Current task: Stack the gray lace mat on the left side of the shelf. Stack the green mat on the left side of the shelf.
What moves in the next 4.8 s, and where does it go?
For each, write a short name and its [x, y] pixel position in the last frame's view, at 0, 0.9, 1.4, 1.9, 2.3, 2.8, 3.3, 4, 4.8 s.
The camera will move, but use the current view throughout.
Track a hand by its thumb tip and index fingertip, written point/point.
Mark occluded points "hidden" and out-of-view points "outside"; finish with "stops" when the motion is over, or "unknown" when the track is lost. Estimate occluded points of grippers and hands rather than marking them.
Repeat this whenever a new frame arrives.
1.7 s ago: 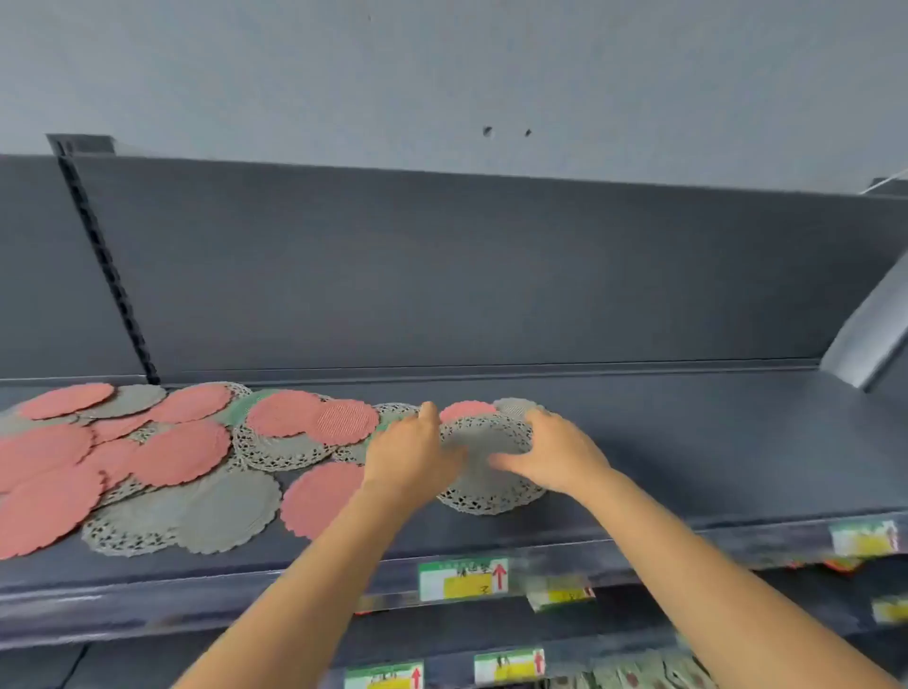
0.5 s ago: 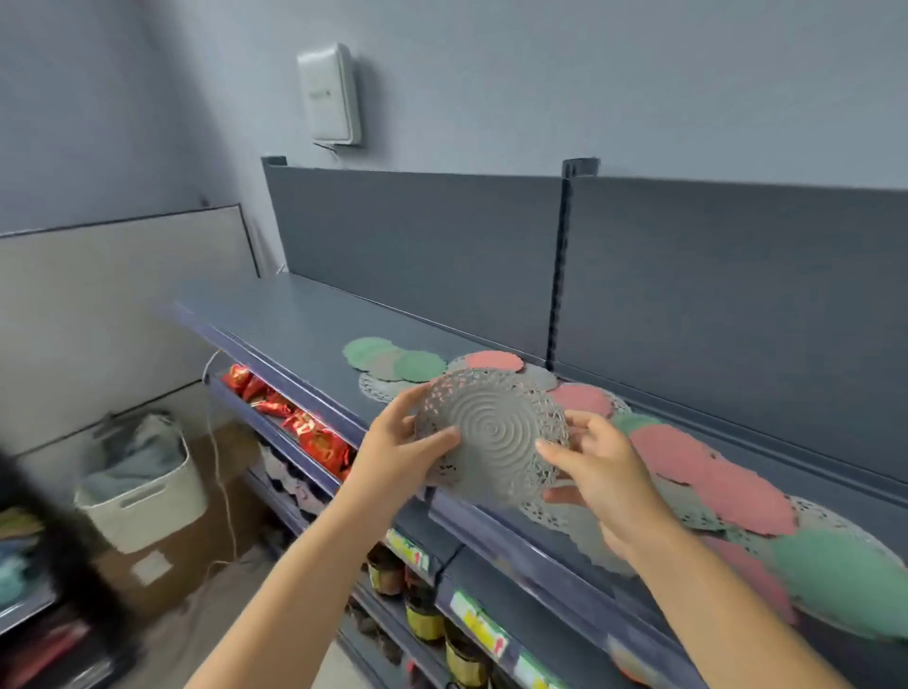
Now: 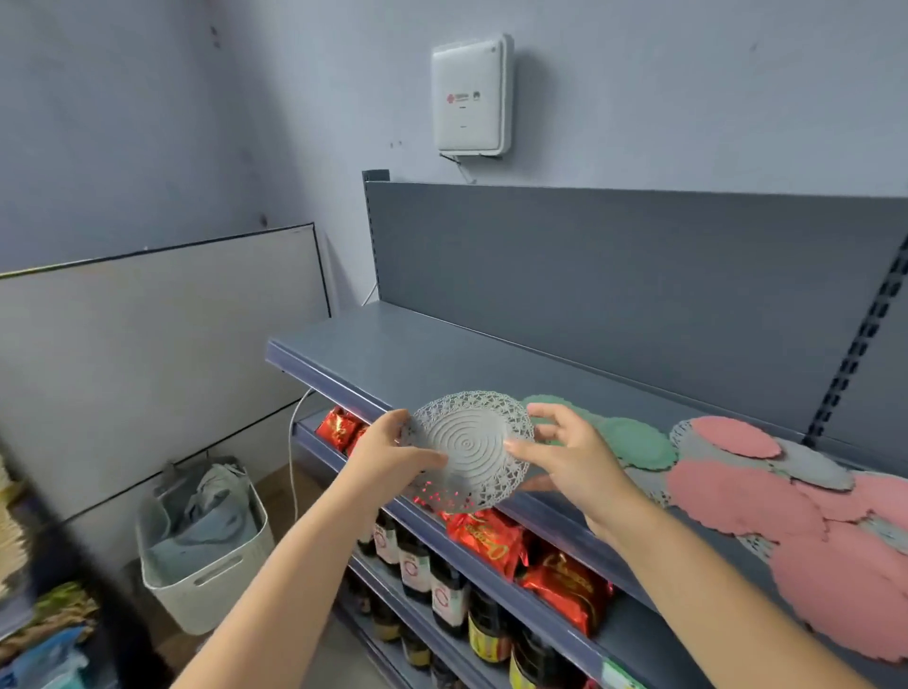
gray lace mat: [467, 450] [389, 343] stops
green scalloped mat: hidden hidden hidden outside outside outside outside outside [428, 459]
green scalloped mat: hidden hidden hidden outside outside outside outside outside [604, 432]
left hand: [450, 447]/[416, 403] [376, 337]/[379, 326] [447, 345]/[461, 331] [779, 585]/[802, 481] outside outside outside outside [421, 464]/[413, 442]
right hand: [505, 440]/[520, 405] [395, 337]/[408, 331] [463, 356]/[495, 346] [856, 657]/outside outside outside outside outside [604, 414]/[609, 390]

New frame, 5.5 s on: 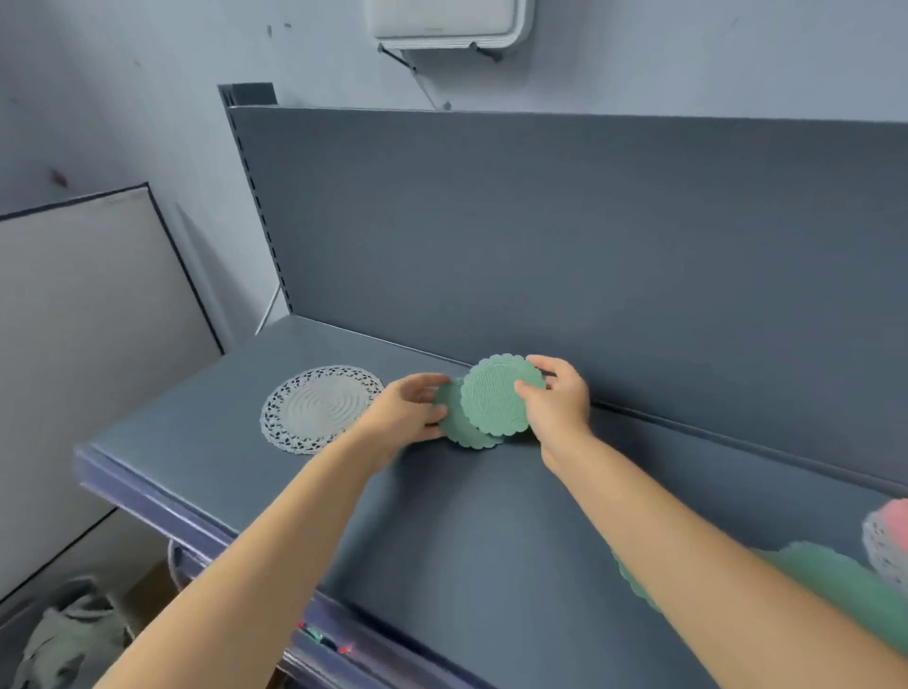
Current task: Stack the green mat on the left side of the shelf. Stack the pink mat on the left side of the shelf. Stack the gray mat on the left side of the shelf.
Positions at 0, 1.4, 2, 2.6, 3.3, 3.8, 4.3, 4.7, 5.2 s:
pink scalloped mat: outside outside outside outside outside [489, 568] [432, 510] hidden hidden
pink scalloped mat: outside outside outside outside outside [672, 574] [455, 461] [431, 499] [448, 479]
left hand: [441, 411]/[450, 384] outside outside outside outside [486, 613]/[456, 542] [406, 460]/[445, 442] [455, 480]/[472, 458] [851, 672]/[779, 572]
right hand: [522, 387]/[525, 362] outside outside outside outside [720, 584]/[679, 509] [451, 474]/[472, 412] [459, 490]/[485, 436] outside

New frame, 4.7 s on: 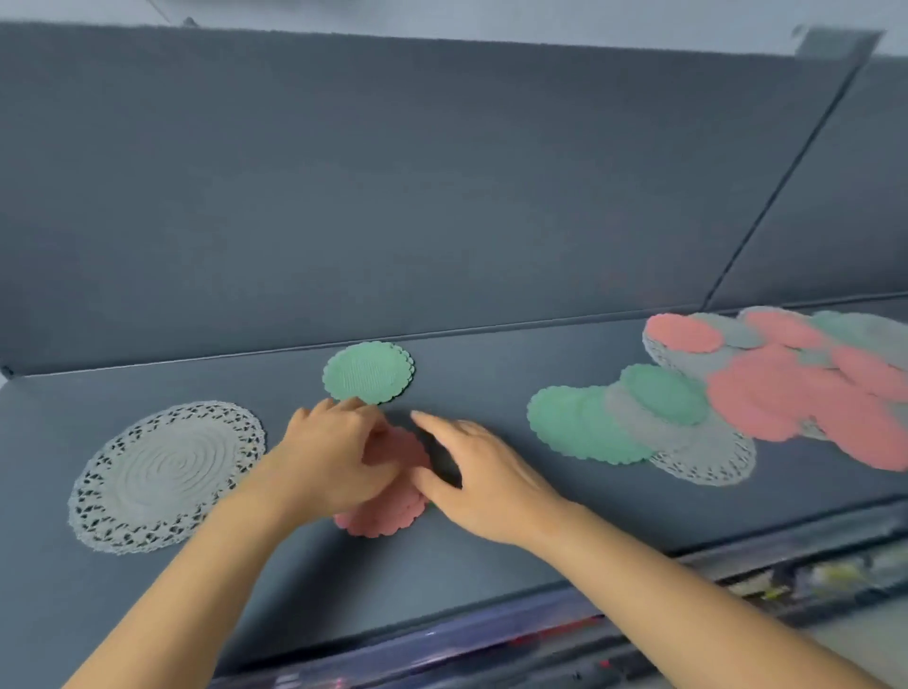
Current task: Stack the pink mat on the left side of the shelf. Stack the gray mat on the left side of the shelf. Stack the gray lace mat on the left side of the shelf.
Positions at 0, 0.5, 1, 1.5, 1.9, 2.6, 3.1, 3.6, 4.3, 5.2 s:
pink scalloped mat: [386, 487] [394, 447] stops
gray scalloped mat: hidden hidden [697, 426] [724, 261] [749, 292] [432, 528] [493, 538] hidden hidden hidden
gray scalloped mat: hidden hidden hidden [699, 353] [741, 290] [476, 467] [502, 451] [496, 538] hidden hidden
green scalloped mat: [664, 392] [664, 392] [659, 384] [637, 368] stops
left hand: [402, 457]/[399, 429] [693, 425]/[637, 391] [708, 427]/[651, 349] [689, 245]/[669, 229] [699, 292]/[684, 281] [395, 488]/[395, 472] [458, 481]/[447, 463] [465, 476]/[458, 455] outside outside
right hand: [413, 462]/[407, 402] [737, 468]/[722, 431] [749, 370]/[755, 367] [707, 352]/[728, 346] [771, 288]/[762, 266] [498, 451]/[487, 409] [527, 447]/[510, 413] [499, 517]/[501, 473] outside outside

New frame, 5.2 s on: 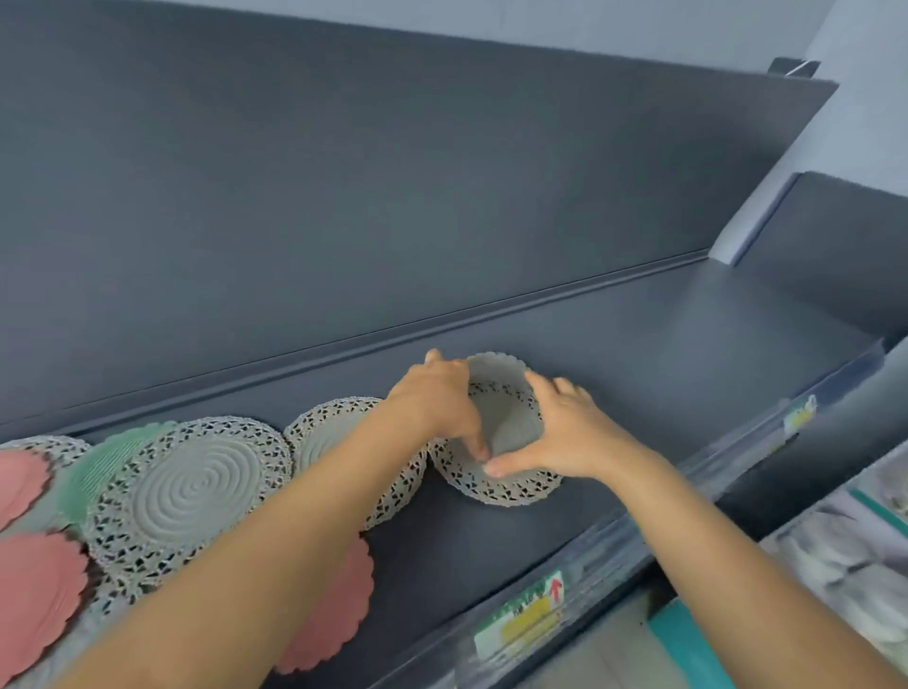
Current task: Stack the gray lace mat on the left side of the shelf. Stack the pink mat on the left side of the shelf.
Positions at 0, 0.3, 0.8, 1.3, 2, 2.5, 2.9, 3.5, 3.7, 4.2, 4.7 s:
gray lace mat: [497, 443] [517, 430] [438, 422] hidden hidden hidden hidden hidden hidden hidden hidden
pink scalloped mat: [1, 605] [1, 605] [1, 605] [1, 605] [1, 605] [1, 605] [1, 605] [1, 605] [1, 605] [1, 605] outside
left hand: [487, 459]/[464, 376] [490, 454]/[471, 377] [364, 460]/[331, 447] unknown
right hand: [480, 470]/[523, 372] [482, 465]/[515, 380] [424, 386]/[418, 352] unknown

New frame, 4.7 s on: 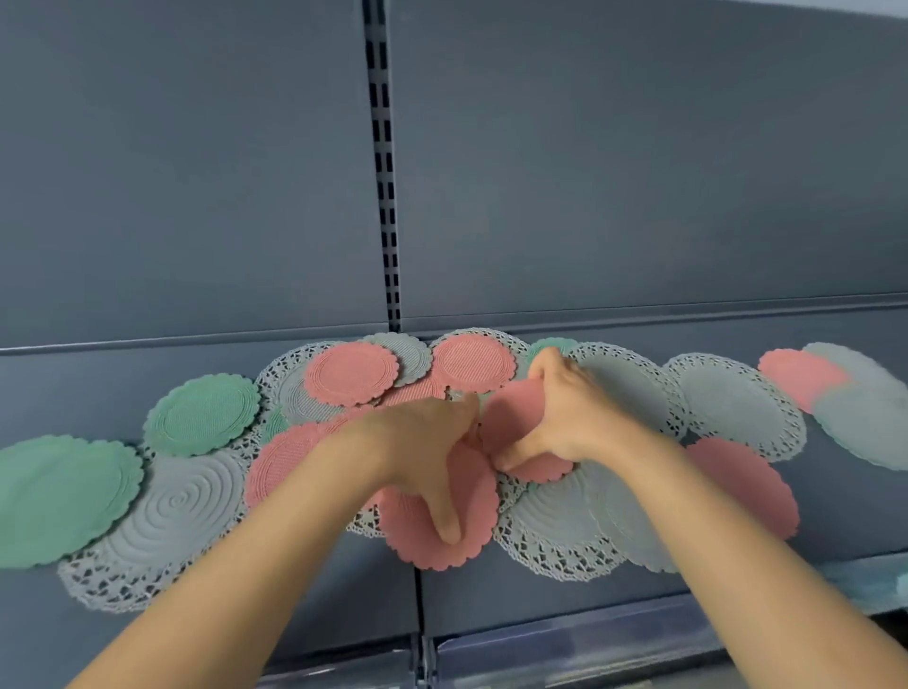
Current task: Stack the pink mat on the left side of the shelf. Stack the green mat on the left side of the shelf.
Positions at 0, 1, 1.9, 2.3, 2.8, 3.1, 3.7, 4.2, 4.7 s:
pink scalloped mat: [438, 504] outside outside hidden hidden hidden hidden hidden hidden
pink scalloped mat: [525, 429] outside outside outside outside stops
green scalloped mat: [65, 494] [65, 494] [65, 494] [65, 494] [65, 494] [74, 495] [125, 421] [82, 411] outside
right hand: [486, 468]/[530, 384] outside outside outside outside/[107, 433] [5, 530]/[117, 426] [130, 389]/[131, 377] [75, 397]/[86, 355] outside

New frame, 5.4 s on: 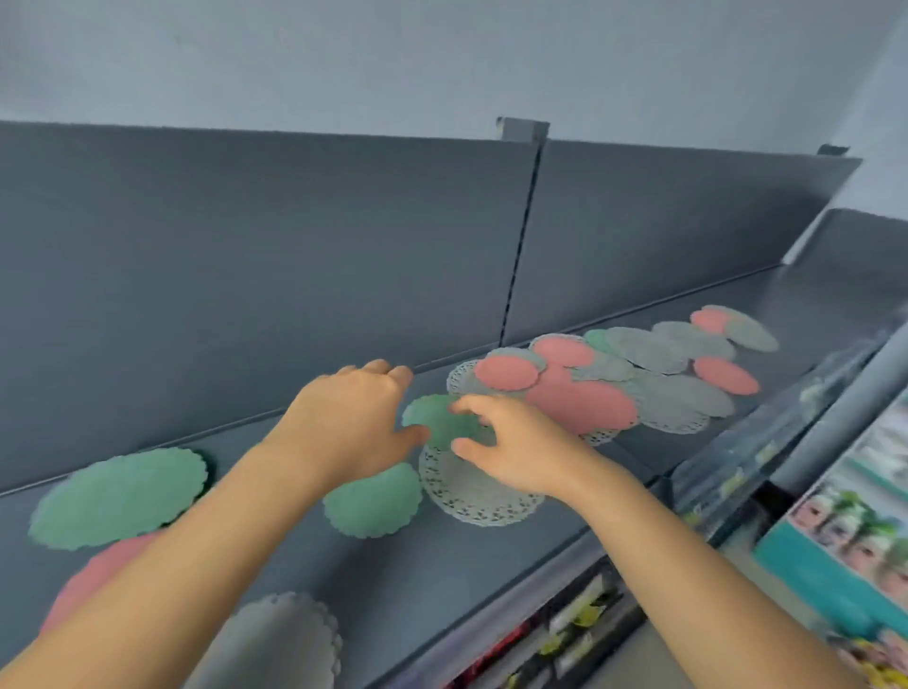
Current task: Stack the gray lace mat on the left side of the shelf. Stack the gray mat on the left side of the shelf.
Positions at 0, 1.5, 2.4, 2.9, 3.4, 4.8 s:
gray lace mat: [692, 341] [700, 338] [739, 448] outside outside hidden
left hand: [437, 417]/[415, 368] [724, 336]/[704, 319] [781, 454]/[729, 462] outside outside [579, 447]/[546, 422]
right hand: [451, 437]/[445, 398] [750, 324]/[727, 301] [748, 403]/[706, 379] [581, 676]/[525, 615] outside [635, 461]/[611, 428]

